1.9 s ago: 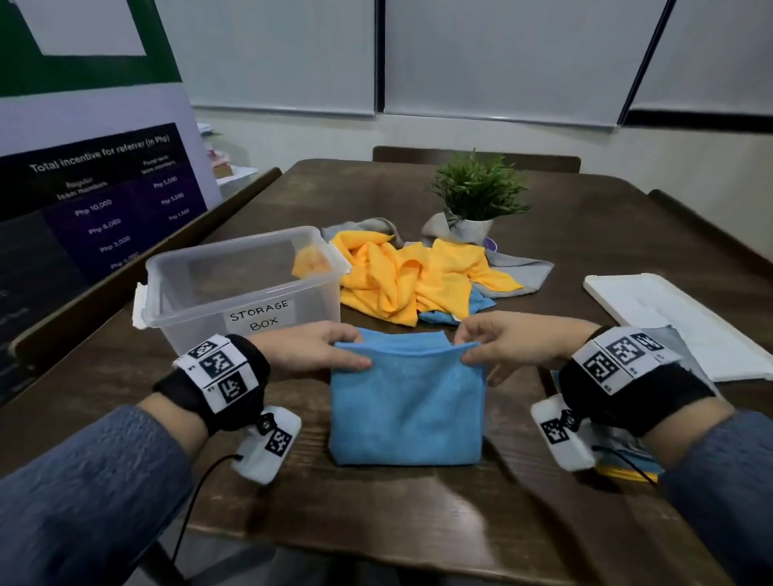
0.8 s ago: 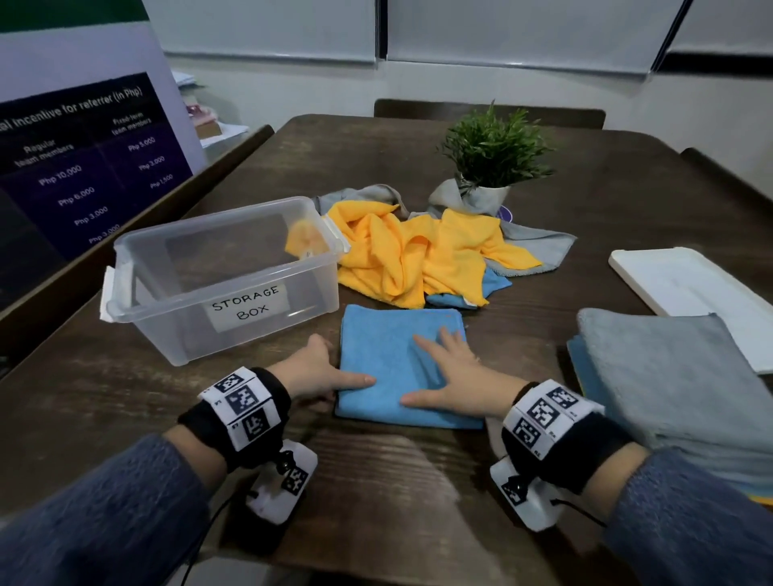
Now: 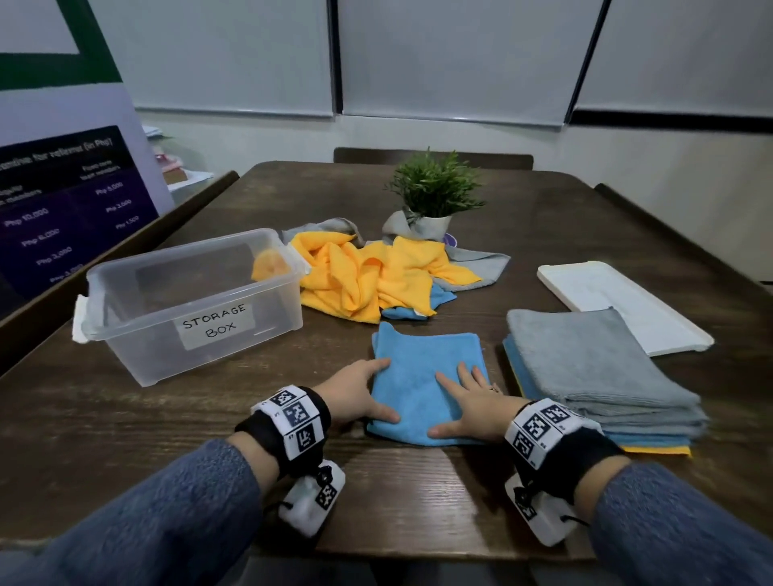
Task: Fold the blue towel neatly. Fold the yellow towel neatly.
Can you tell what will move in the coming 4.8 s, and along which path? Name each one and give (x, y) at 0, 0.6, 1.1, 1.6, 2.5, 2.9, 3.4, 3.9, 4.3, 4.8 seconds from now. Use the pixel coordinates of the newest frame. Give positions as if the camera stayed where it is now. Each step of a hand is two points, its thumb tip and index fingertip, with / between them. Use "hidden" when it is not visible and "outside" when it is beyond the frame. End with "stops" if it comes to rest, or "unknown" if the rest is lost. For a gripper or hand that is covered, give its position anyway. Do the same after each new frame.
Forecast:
blue towel: (429, 384) (478, 382) (498, 392) stops
yellow towel: (341, 275) (341, 275) (341, 275) (341, 275) (374, 262) (411, 263) (392, 280) (399, 333) (395, 322) (405, 280)
left hand: (400, 420)/(384, 357) (452, 414)/(429, 353) (433, 333)/(414, 312) (373, 279)/(370, 276) (403, 251)/(387, 216) (341, 270)/(329, 275) (253, 175)/(249, 188) (384, 222)/(382, 231) (338, 158)/(388, 202) (351, 181)/(335, 164)
right hand: (427, 434)/(439, 370) (482, 430)/(486, 366) (465, 358)/(482, 331) (391, 282)/(389, 242) (410, 226)/(437, 225) (498, 113)/(519, 139) (528, 146)/(536, 177) (405, 215)/(426, 245) (391, 202)/(398, 216) (440, 95)/(423, 118)

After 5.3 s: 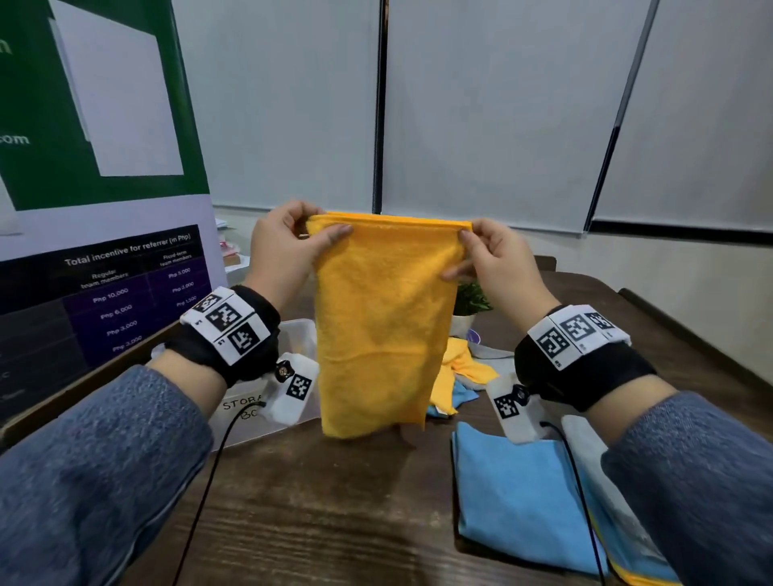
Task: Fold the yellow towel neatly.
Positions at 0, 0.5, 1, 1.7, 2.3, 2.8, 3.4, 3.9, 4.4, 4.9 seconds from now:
yellow towel: (384, 324) (380, 449) (372, 512) (383, 481) (376, 474) (520, 474) (508, 487) (518, 501) stops
left hand: (352, 223)/(328, 217) (339, 443)/(341, 426) (334, 481)/(331, 475) (356, 421)/(348, 409) (357, 450)/(334, 390) (497, 486)/(475, 419) (494, 512)/(471, 456) (469, 444)/(455, 429) (410, 368)/(404, 368) (390, 351)/(387, 351)
right hand: (462, 230)/(451, 236) (434, 424)/(435, 426) (421, 480)/(421, 481) (416, 427)/(427, 414) (398, 465)/(436, 415) (544, 456)/(550, 433) (497, 499)/(519, 462) (491, 465)/(517, 462) (427, 375)/(452, 358) (433, 367)/(445, 359)

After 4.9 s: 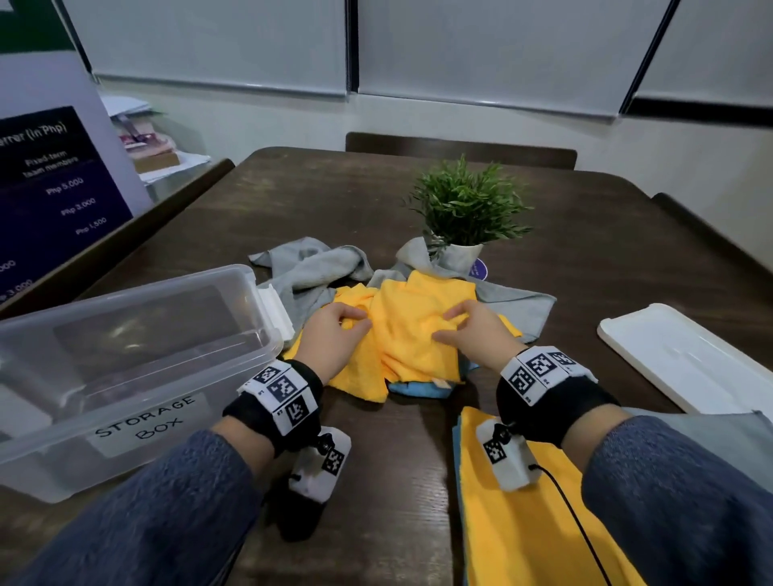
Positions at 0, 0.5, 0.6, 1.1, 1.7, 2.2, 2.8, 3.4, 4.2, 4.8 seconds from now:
yellow towel: (417, 326) (426, 312) (445, 301) (432, 342) (287, 535) (315, 513) (321, 456) (318, 496) (353, 547) (404, 537)
left hand: (367, 314)/(364, 312) (357, 271)/(332, 276) (366, 286)/(334, 296) (405, 216)/(421, 234) (186, 147)/(265, 239) (306, 345)/(290, 344) (137, 207)/(174, 240) (243, 320)/(231, 344) (338, 396)/(369, 366) (447, 461)/(423, 418)
right hand: (430, 333)/(447, 318) (493, 211)/(478, 204) (501, 190)/(490, 176) (458, 139)/(475, 58) (347, 453)/(357, 305) (297, 455)/(305, 404) (425, 391)/(449, 415) (408, 349)/(407, 333) (393, 370)/(391, 365) (539, 335)/(528, 338)

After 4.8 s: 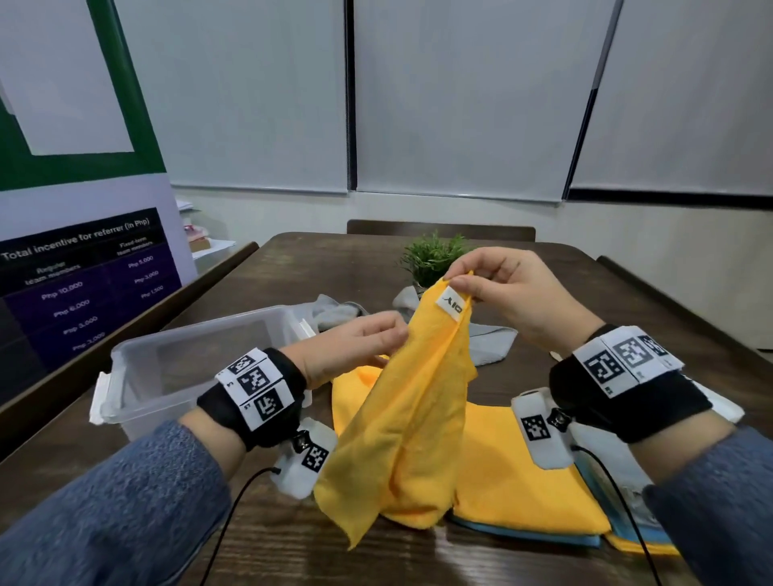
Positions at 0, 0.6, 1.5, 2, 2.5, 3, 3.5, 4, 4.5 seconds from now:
yellow towel: (405, 417) (418, 403) (362, 313) (372, 388) (373, 304) (366, 354) (362, 567) (371, 494) (372, 500)
left hand: (418, 331)/(411, 348) (411, 314)/(411, 330) (329, 167)/(310, 173) (331, 227)/(315, 235) (328, 204)/(313, 208) (322, 257)/(305, 266) (295, 515)/(298, 497) (332, 420)/(324, 429) (332, 467)/(315, 452)
right hand: (449, 281)/(444, 280) (464, 261)/(460, 254) (469, 200)/(470, 201) (444, 244)/(444, 240) (442, 215)/(442, 213) (459, 264)/(460, 263) (434, 506)/(428, 496) (414, 427)/(417, 426) (394, 464)/(414, 450)

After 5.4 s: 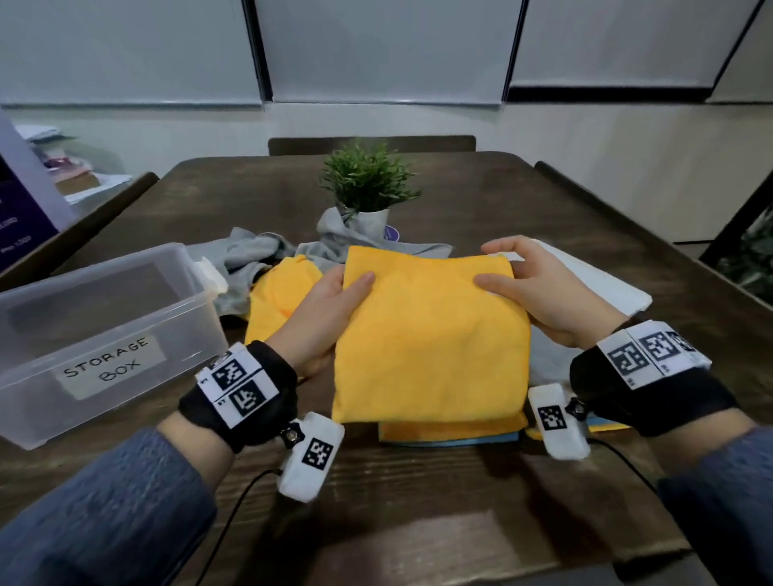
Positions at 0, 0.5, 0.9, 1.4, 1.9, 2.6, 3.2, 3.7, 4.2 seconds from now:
yellow towel: (431, 338) (444, 358) (435, 368) (436, 383) (434, 371) (424, 383) stops
yellow towel: (280, 296) (280, 296) (280, 296) (280, 296) (280, 296) (292, 317) (281, 301) (245, 290) (262, 344)
left hand: (372, 274)/(383, 273) (408, 350)/(367, 334) (423, 388)/(377, 330) (420, 403)/(382, 346) (416, 395)/(391, 345) (306, 357)/(291, 361) (284, 347)/(274, 347) (112, 118)/(132, 142) (44, 133)/(73, 165)
right hand: (475, 277)/(480, 251) (445, 343)/(463, 287) (431, 390)/(441, 335) (432, 422)/(456, 367) (425, 404)/(441, 351) (352, 346)/(359, 291) (316, 346)/(311, 304) (278, 277)/(293, 267) (336, 257)/(347, 260)

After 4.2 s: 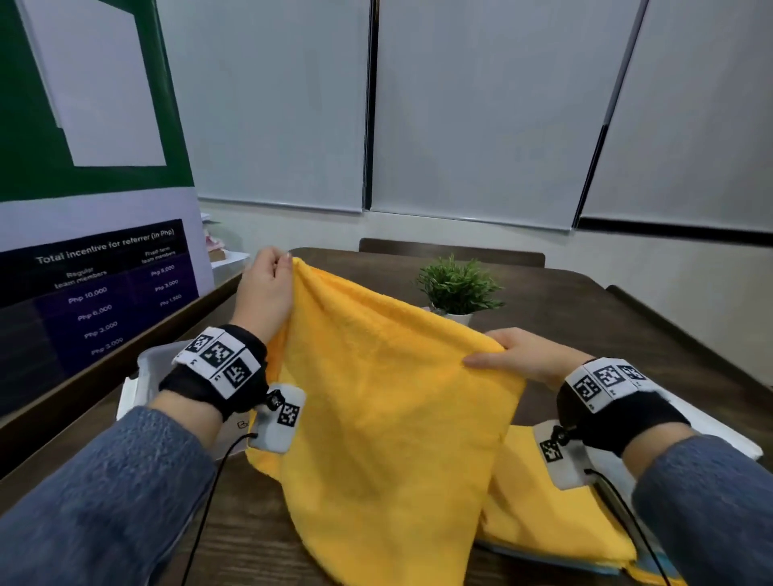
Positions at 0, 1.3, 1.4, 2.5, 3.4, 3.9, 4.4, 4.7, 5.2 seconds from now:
yellow towel: (386, 423) (416, 463) (416, 463) (404, 372) (405, 375) (419, 295) (395, 514) (387, 519) (390, 480)
left hand: (286, 248)/(292, 268) (414, 344)/(422, 355) (407, 330)/(423, 351) (382, 256)/(364, 273) (367, 236)/(352, 216) (368, 211)/(363, 218) (332, 538)/(330, 522) (335, 488)/(329, 488) (347, 415)/(342, 423)
right hand: (460, 359)/(464, 361) (422, 368)/(419, 350) (421, 372)/(422, 349) (488, 277)/(483, 276) (497, 252)/(490, 236) (509, 232)/(506, 227) (464, 520)/(458, 519) (444, 487)/(443, 485) (422, 411)/(421, 413)

